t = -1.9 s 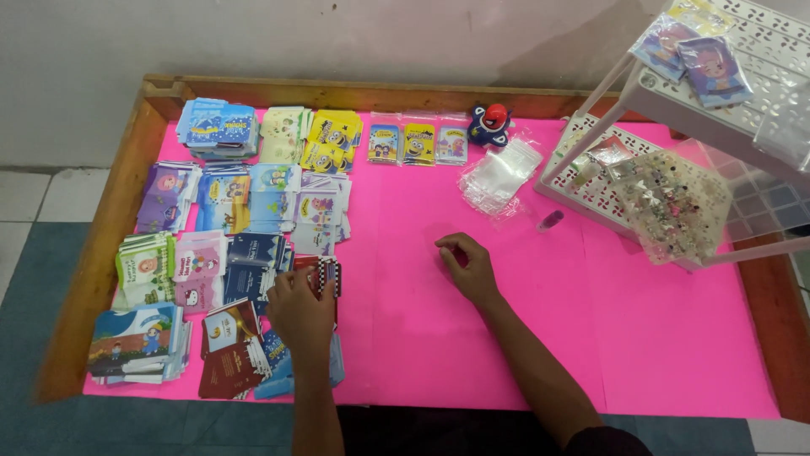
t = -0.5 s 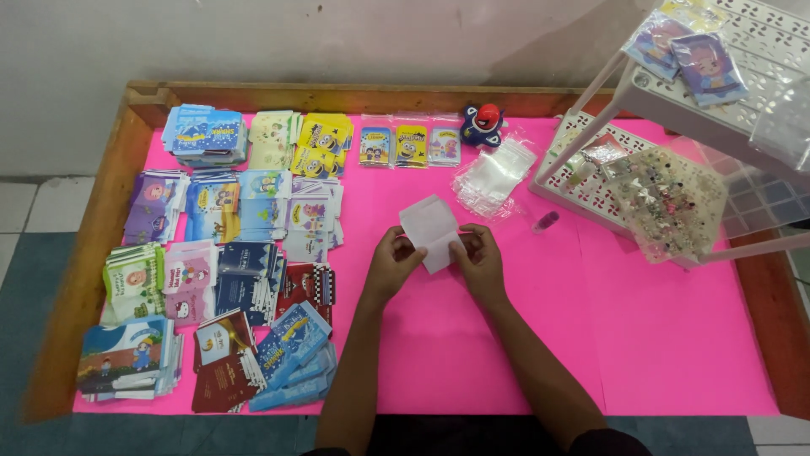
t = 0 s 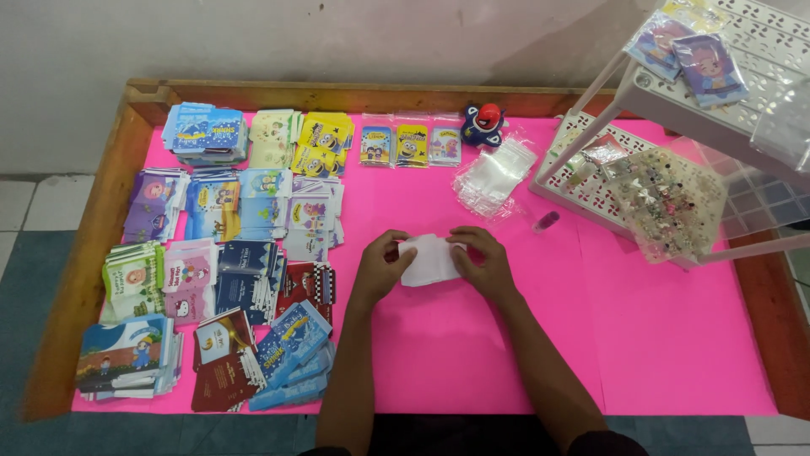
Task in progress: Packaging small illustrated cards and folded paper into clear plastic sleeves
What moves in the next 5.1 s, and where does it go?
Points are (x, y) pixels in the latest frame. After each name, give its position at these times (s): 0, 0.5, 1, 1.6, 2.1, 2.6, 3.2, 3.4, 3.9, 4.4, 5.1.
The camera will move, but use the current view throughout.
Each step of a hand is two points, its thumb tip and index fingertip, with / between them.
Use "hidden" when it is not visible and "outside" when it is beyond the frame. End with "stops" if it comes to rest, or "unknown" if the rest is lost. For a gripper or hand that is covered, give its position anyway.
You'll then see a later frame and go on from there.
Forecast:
red checkered paper envelope: (429, 260) (415, 235) (417, 238) (422, 236) (430, 235) stops
left hand: (413, 252)/(412, 239) (420, 254)/(402, 243) (417, 274)/(417, 263) (417, 269)/(415, 267) (412, 266)/(414, 263) (422, 262)/(414, 258) (415, 261)/(415, 257) (410, 261)/(414, 256) (433, 277)/(431, 271) (433, 271)/(430, 266) (426, 264)/(426, 259)
right hand: (454, 250)/(447, 240) (428, 269)/(428, 260) (429, 270)/(429, 265) (427, 267)/(428, 264) (432, 264)/(435, 263) (433, 264)/(436, 256) (446, 266)/(448, 242) (448, 265)/(447, 240) (445, 266)/(445, 251) (444, 269)/(449, 267) (449, 268)/(448, 237)

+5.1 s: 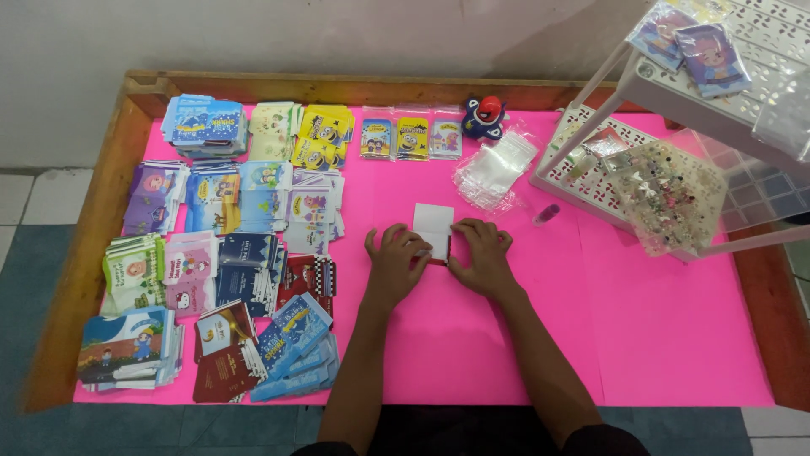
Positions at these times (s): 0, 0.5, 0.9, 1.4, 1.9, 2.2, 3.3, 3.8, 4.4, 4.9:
purple glue stick: (545, 214) (545, 214) (545, 214) (545, 214) (545, 214) (545, 214) (443, 271) (465, 255) (452, 262) (438, 278)
left hand: (429, 256)/(429, 251) (429, 256)/(428, 246) (412, 257)/(422, 250) (420, 243)/(410, 226) (417, 242)/(414, 236) stops
right hand: (452, 260)/(452, 229) (440, 260)/(451, 228) (441, 260)/(451, 229) (443, 264)/(445, 238) (472, 230)/(472, 225) (528, 211)/(568, 206) (433, 278)/(434, 263) (456, 260)/(465, 249) (442, 269)/(450, 257) (426, 283)/(430, 271)

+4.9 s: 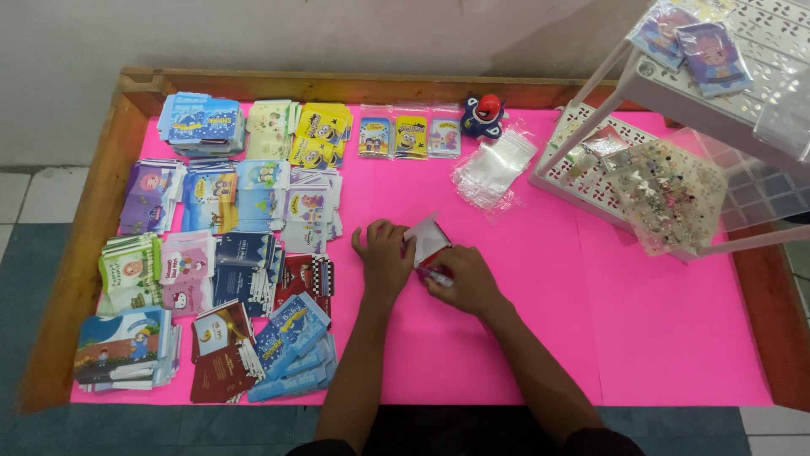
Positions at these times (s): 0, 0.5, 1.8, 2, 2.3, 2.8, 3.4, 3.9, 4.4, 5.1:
purple glue stick: (437, 277) (460, 251) (457, 232) (505, 211) (553, 211) (549, 212) (514, 228) (519, 222) stops
left hand: (412, 240)/(409, 233) (412, 239)/(409, 233) (411, 239)/(407, 232) (412, 240)/(407, 233) (437, 263)/(413, 209) (438, 261)/(439, 247) (440, 254)/(435, 250) (434, 254)/(430, 242) (420, 252)/(415, 235) (424, 257)/(427, 254)
right hand: (424, 283)/(429, 270) (451, 254)/(459, 245) (449, 233)/(453, 220) (499, 218)/(506, 205) (539, 214)/(558, 206) (527, 213)/(565, 194) (499, 225)/(505, 210) (441, 255)/(432, 234) (442, 259)/(439, 228) (440, 252)/(440, 242)

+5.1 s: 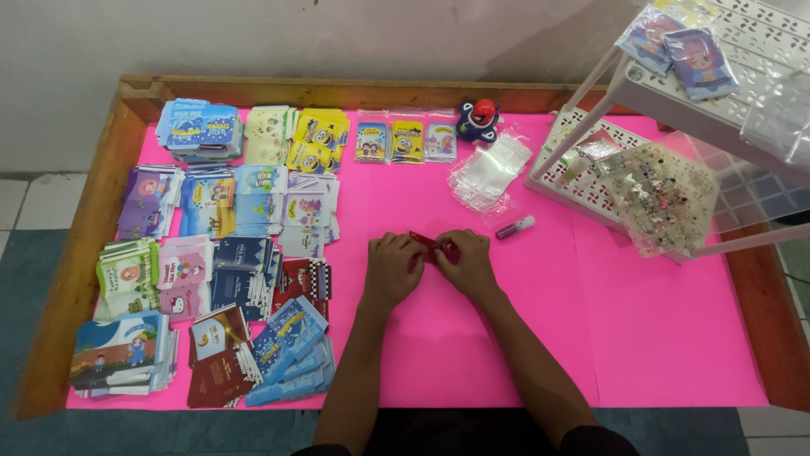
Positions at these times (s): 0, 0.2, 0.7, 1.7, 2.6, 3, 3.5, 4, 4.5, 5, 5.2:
red checkered paper envelope: (425, 242) (427, 240) (427, 236) (430, 236) (443, 258) (427, 233) (455, 224) (442, 236) (465, 222) (451, 222) (450, 220)
clear plastic sleeve: hidden hidden hidden hidden (444, 248) (431, 223) (422, 233) (428, 243) (422, 245) (432, 255) (432, 255)
left hand: (421, 258)/(424, 256) (430, 243)/(425, 251) (425, 245)/(429, 257) (424, 244)/(425, 248) (441, 257)/(444, 255) (422, 241)/(423, 244) (416, 240)/(418, 226) (426, 251)/(423, 226) (418, 241)/(419, 237) (433, 247)/(435, 243) (432, 248)/(434, 243)
right hand: (437, 253)/(437, 244) (440, 245)/(436, 240) (439, 241)/(447, 220) (482, 181)/(488, 170) (450, 241)/(444, 247) (455, 231)/(462, 222) (459, 229)/(456, 227) (449, 238)/(445, 234) (470, 227)/(470, 225) (455, 232)/(456, 228) (455, 231)/(456, 228)

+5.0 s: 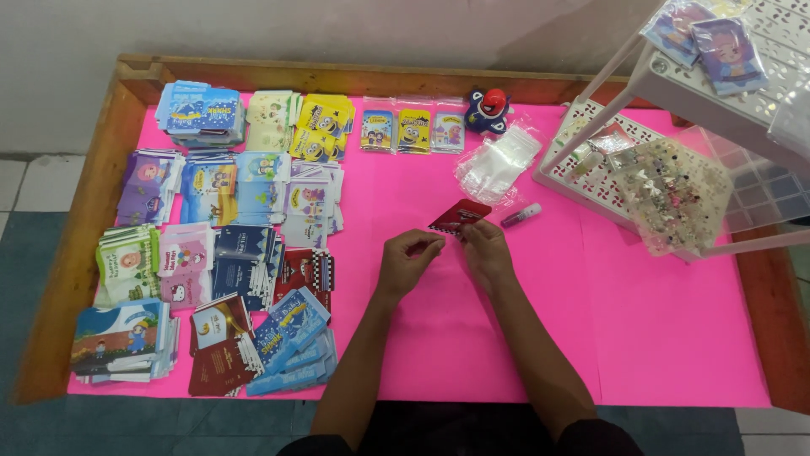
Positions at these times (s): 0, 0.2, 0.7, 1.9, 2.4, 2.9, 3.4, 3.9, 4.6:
red checkered paper envelope: (459, 219) (459, 217) (448, 224) (445, 255) (444, 266) (442, 238) (442, 183) (412, 131) (409, 134)
clear plastic sleeve: (440, 252) (440, 252) (443, 256) (444, 263) (444, 261) (442, 233) (442, 179) (411, 126) (409, 129)
left hand: (442, 244)/(444, 240) (440, 245)/(442, 239) (437, 242)/(440, 243) (445, 250)/(445, 230) (440, 248)/(439, 223) (431, 238)/(428, 224) (413, 230)/(414, 220) (414, 232)/(417, 224) (420, 234)/(424, 227)
right hand: (464, 229)/(465, 225) (464, 228)/(465, 225) (452, 235)/(452, 232) (448, 246)/(452, 230) (452, 241)/(447, 235) (453, 246)/(454, 243) (454, 200)/(459, 196) (417, 142)/(422, 135) (439, 220)/(435, 214)

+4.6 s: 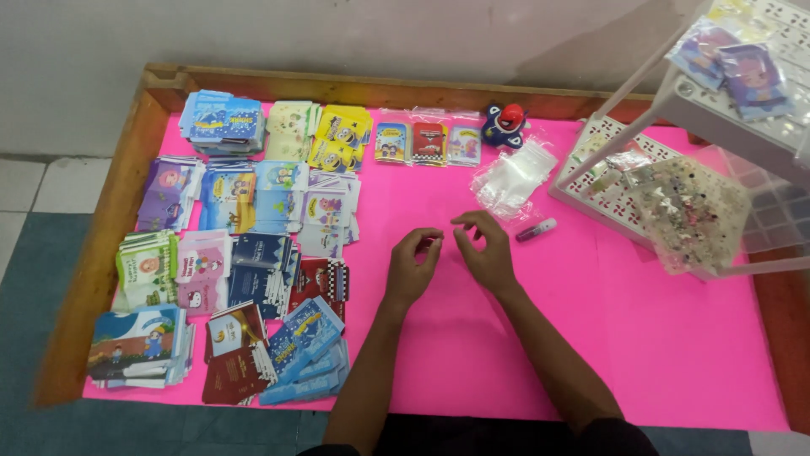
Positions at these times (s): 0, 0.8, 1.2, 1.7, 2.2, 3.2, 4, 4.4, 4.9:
purple illustrated paper envelope: (166, 195) (166, 195) (166, 195) (166, 195) (166, 195) (183, 146) (443, 240) stops
left hand: (438, 242)/(441, 236) (447, 252)/(452, 245) (448, 256)/(451, 249) (290, 180)/(287, 171) (196, 203)/(161, 212) (178, 146)/(170, 146) (447, 239)/(435, 219) (448, 267)/(446, 263) (447, 265)/(447, 262)
right hand: (457, 229)/(453, 222) (457, 259)/(452, 253) (455, 258)/(449, 253) (453, 257)/(447, 253) (454, 260)/(448, 254) (455, 261)/(450, 253) (463, 255)/(460, 246) (455, 268)/(456, 251) (456, 267)/(457, 262)

